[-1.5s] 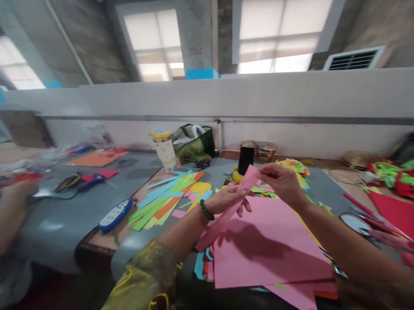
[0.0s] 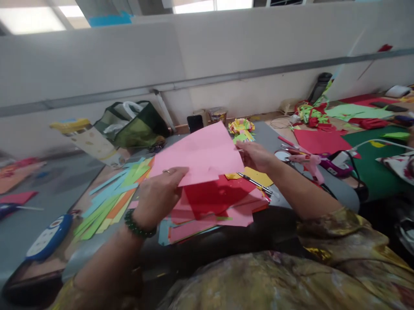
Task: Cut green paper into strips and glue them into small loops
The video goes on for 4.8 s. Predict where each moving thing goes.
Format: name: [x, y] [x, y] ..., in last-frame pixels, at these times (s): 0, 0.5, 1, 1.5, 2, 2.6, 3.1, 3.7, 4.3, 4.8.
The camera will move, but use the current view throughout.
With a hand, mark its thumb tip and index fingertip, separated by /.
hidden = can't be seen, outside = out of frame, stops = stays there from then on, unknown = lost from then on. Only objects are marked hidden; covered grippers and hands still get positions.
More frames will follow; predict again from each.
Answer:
pink paper strips: hidden hidden [163, 224] [151, 213] [201, 194] [197, 200] [199, 203] [198, 207] [198, 204] [206, 176]
large pink paper sheet: [197, 157] [189, 149] [202, 192] [205, 199] stops
yellow paper offcut: [256, 177] [260, 164] [234, 152] [227, 172] [224, 176] stops
left hand: [175, 182]/[187, 169] [164, 166]/[160, 157] [212, 214]/[215, 207] [175, 186]/[183, 197] [212, 163]/[218, 174] [210, 164]/[215, 176] [210, 166]/[215, 178] [209, 166]/[213, 176] [209, 165]/[213, 174] [215, 170]/[214, 180]
right hand: [230, 141]/[229, 153] [242, 169]/[239, 174] [243, 161]/[239, 162] [241, 164]/[240, 164] [200, 153]/[204, 150] [204, 160]/[205, 151] [203, 161]/[206, 162] [202, 160]/[204, 156] [203, 159]/[206, 158] [225, 133]/[229, 133]

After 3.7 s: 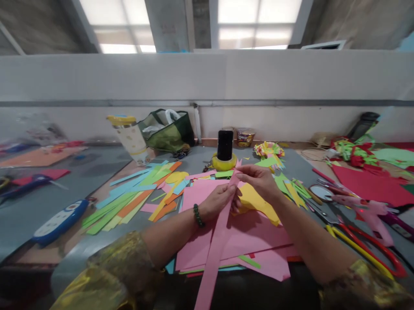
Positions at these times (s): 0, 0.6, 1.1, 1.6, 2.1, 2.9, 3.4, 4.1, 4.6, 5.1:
pink paper strips: [220, 231] [222, 227] [233, 195] [234, 183] [226, 186] [221, 198] [225, 193] [231, 188] stops
left hand: [243, 183]/[241, 196] [244, 183]/[241, 194] [247, 190]/[241, 201] [243, 184]/[241, 194] [234, 175]/[237, 193] [228, 192]/[229, 189] [230, 195]/[230, 193] [238, 188]/[238, 196] stops
right hand: [235, 176]/[235, 172] [235, 175]/[237, 175] [262, 152]/[264, 153] [240, 166]/[242, 169] [242, 174]/[233, 173] [235, 182]/[227, 181] [230, 178]/[231, 176] [238, 175]/[236, 175] [233, 178]/[234, 175] [233, 177]/[237, 174]

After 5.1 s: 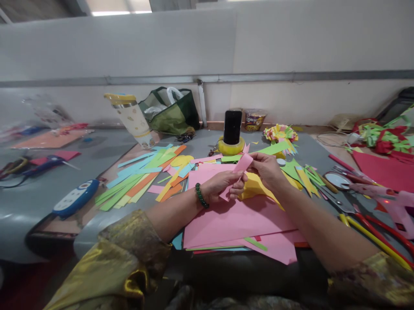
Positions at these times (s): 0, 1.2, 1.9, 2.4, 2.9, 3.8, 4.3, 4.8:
pink paper strips: [239, 171] [246, 172] [246, 169] [248, 164] [251, 167] [249, 165] [262, 184] [258, 179]
thin metal knife: [286, 185] [286, 185] [286, 185] [286, 185] [298, 194] [299, 196] [297, 192] [382, 183]
left hand: [244, 172]/[245, 181] [257, 177]/[247, 190] [253, 174]/[246, 189] [253, 176]/[248, 181] [258, 180]/[253, 182] [245, 174]/[246, 187] [264, 192]/[257, 208] [260, 186]/[254, 202]
right hand: [241, 161]/[245, 158] [249, 157]/[256, 162] [252, 153]/[260, 161] [355, 187]/[353, 193] [314, 210]/[306, 207] [325, 213]/[298, 221] [309, 203]/[296, 216] [377, 203]/[352, 212]

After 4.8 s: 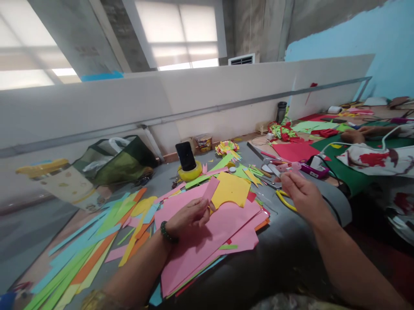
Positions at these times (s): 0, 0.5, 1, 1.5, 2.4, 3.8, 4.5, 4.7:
pink paper strips: [210, 192] [209, 189] [198, 193] [198, 200] [197, 201] [199, 199] [200, 205] [201, 204]
thin metal knife: [268, 164] [257, 178] [243, 193] stops
left hand: [210, 198]/[215, 212] [209, 195]/[217, 208] [203, 185]/[200, 202] [203, 191]/[199, 204] [201, 204]/[196, 207] [203, 200]/[210, 201] [205, 204]/[211, 206] [204, 203]/[211, 205]
right hand: [273, 176]/[271, 187] [228, 188]/[229, 189] [202, 186]/[202, 191] [199, 196]/[205, 199] [201, 198]/[202, 201] [199, 192]/[200, 189] [201, 195]/[202, 190] [199, 197]/[203, 191]

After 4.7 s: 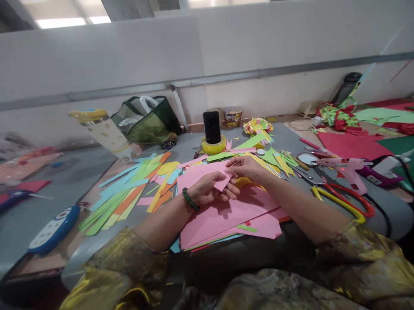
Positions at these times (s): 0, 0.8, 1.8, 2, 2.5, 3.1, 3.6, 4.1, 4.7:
pink paper strips: [223, 181] [229, 172] [224, 172] [226, 174] [227, 175] [235, 181] [241, 188] [238, 181] [225, 169]
thin metal knife: [279, 176] [279, 176] [269, 185] [260, 187] [260, 189] [254, 186] [257, 190] [305, 176] [300, 181]
left hand: [227, 181]/[234, 184] [236, 172]/[232, 185] [230, 170]/[230, 179] [230, 171]/[231, 180] [232, 172]/[234, 181] [241, 181]/[243, 192] [246, 189]/[242, 202] [242, 184]/[241, 196] [234, 175]/[231, 184]
right hand: [223, 173]/[227, 168] [227, 166]/[229, 164] [284, 194]/[288, 211] [268, 196]/[279, 213] [270, 198]/[279, 215] [259, 194]/[262, 207] [268, 197]/[270, 210] [311, 185]/[305, 188] [226, 167]/[218, 163]

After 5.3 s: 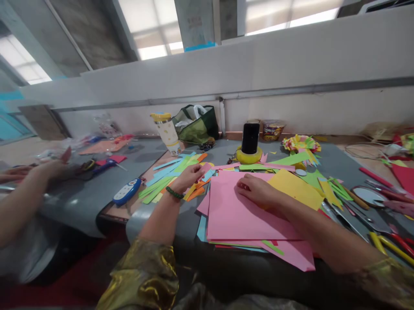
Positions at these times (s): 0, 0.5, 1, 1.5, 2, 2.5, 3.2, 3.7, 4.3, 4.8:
green paper strip: hidden hidden hidden hidden hidden hidden [238, 149] [259, 171] [259, 174] [259, 174]
left hand: [208, 171]/[200, 175] [208, 174]/[210, 175] [188, 167]/[188, 164] [185, 171]/[183, 167] [192, 170]/[189, 169] unknown
right hand: [238, 188]/[238, 191] [238, 189]/[240, 194] [239, 190]/[239, 194] [238, 189]/[239, 191] [238, 188]/[239, 191] [238, 188]/[239, 191] [273, 146]/[259, 149] [266, 154]/[264, 156] [267, 152]/[258, 146] [267, 154]/[258, 146]

